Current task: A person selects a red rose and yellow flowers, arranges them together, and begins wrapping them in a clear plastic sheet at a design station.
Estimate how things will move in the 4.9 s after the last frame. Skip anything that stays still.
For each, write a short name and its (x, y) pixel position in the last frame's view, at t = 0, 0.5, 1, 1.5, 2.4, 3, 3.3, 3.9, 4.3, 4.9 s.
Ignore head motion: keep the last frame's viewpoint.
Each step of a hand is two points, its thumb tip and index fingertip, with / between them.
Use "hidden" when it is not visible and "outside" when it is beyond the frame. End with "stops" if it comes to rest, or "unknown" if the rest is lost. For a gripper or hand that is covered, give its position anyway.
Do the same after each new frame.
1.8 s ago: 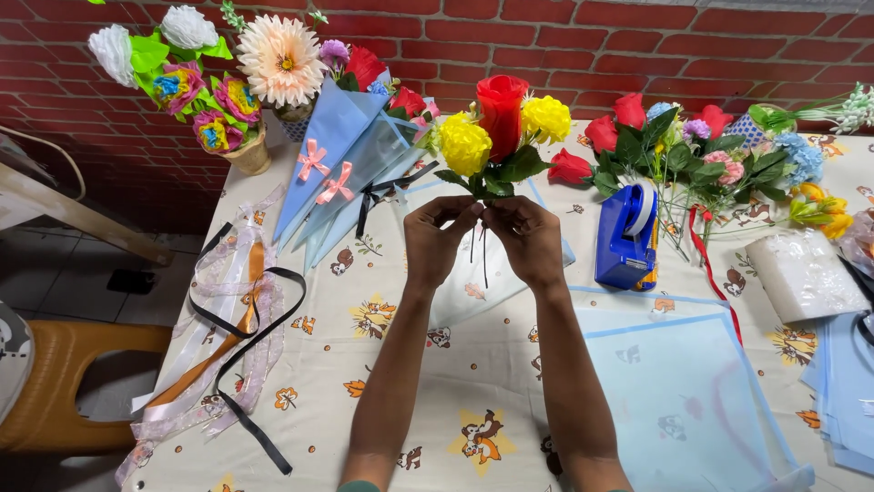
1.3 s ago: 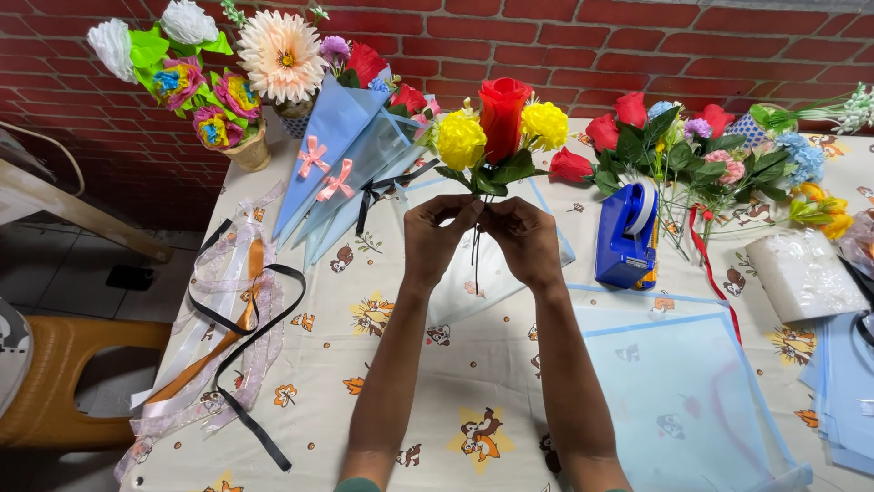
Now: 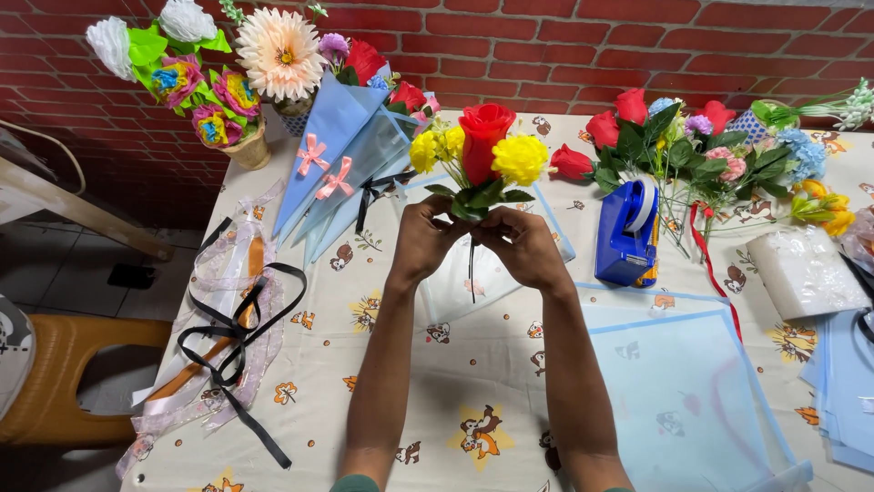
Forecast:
bunch of red rose and yellow flowers: (479, 167) (494, 173) (488, 183) (468, 175) (474, 172) stops
left hand: (483, 214)/(476, 209) (487, 220)/(479, 215) (495, 226)/(478, 224) (484, 217)/(471, 222) (490, 219)/(484, 222) (484, 211)/(482, 223) (492, 219)/(492, 220) (495, 223)/(487, 226) stops
right hand: (476, 235)/(476, 231) (483, 235)/(480, 229) (483, 238)/(480, 236) (477, 249)/(472, 241) (485, 251)/(479, 243) (488, 252)/(477, 244) (489, 252)/(480, 243) (480, 256)/(475, 243) stops

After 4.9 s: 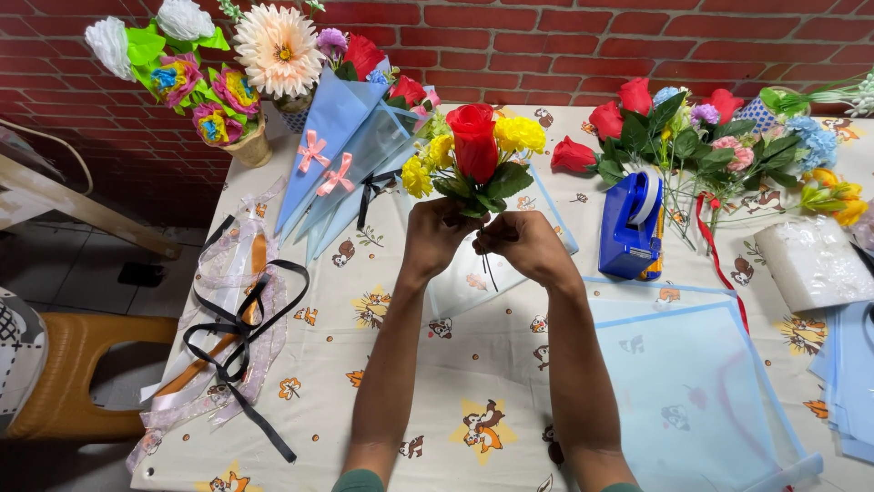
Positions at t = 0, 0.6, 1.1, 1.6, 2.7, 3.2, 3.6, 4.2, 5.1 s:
bunch of red rose and yellow flowers: (474, 163) (479, 162) (481, 162) (484, 161) (470, 167) (451, 170) (438, 166) (464, 172) (471, 172)
right hand: (476, 244)/(476, 241) (480, 248)/(478, 243) (476, 251)/(477, 247) (476, 254)/(474, 245) (475, 253)/(473, 249) (475, 257)/(472, 254) (557, 209)/(553, 209) (647, 241)/(646, 247) (643, 260)/(641, 267)

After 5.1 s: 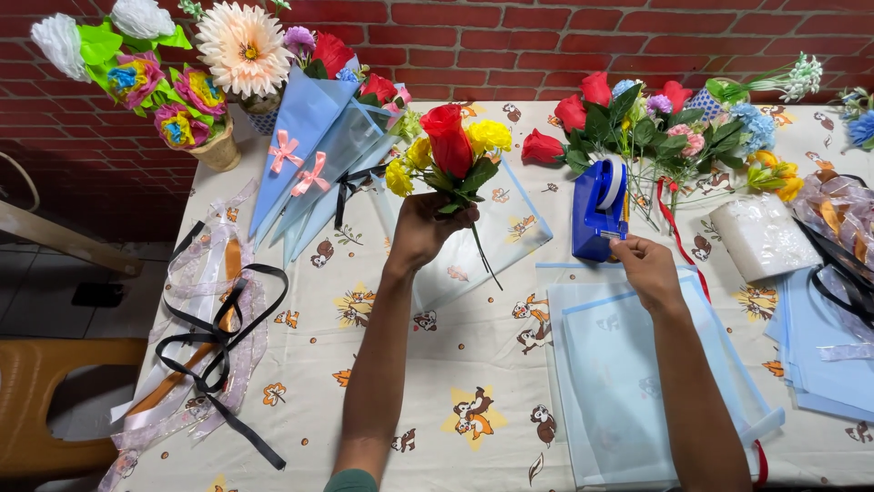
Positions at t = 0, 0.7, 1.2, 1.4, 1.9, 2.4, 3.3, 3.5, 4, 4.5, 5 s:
right hand: (614, 242)/(612, 248) (558, 250)/(555, 242) (493, 234)/(484, 205) (488, 231)/(483, 204) (483, 227)/(482, 200) (475, 229)/(486, 198) (475, 241)/(487, 237) (477, 241)/(487, 244) (478, 242)/(474, 231) stops

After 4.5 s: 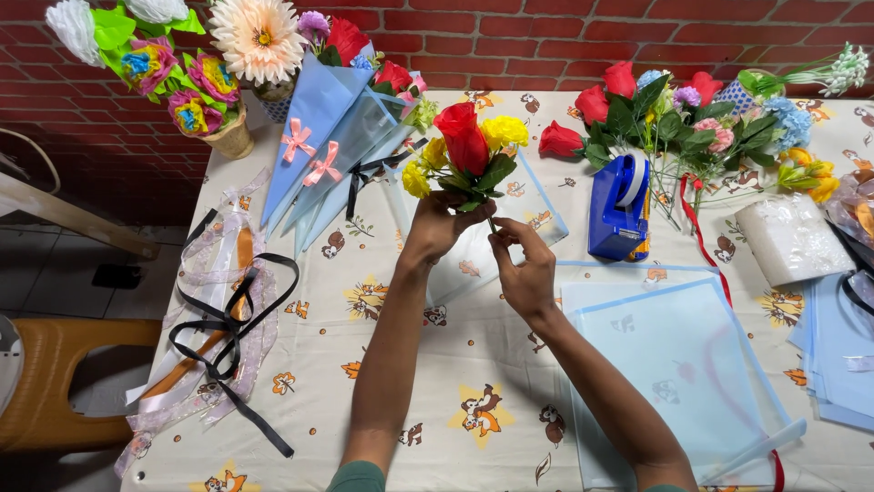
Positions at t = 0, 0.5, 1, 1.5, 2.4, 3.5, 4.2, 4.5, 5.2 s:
bunch of red rose and yellow flowers: (464, 159) (468, 159) (467, 158) (466, 157) (463, 160) (462, 161) (471, 164) (475, 166) (482, 167)

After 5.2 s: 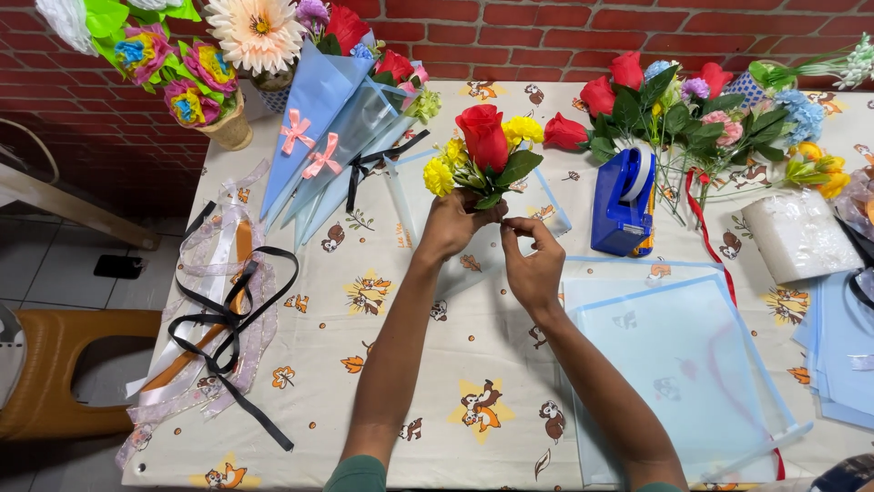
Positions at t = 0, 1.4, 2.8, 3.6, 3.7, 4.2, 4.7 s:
bunch of red rose and yellow flowers: (485, 160) (493, 163) (501, 167) (484, 160) (486, 160) stops
left hand: (510, 207)/(500, 206) (519, 216)/(504, 215) (524, 221)/(506, 228) (515, 211)/(503, 213) stops

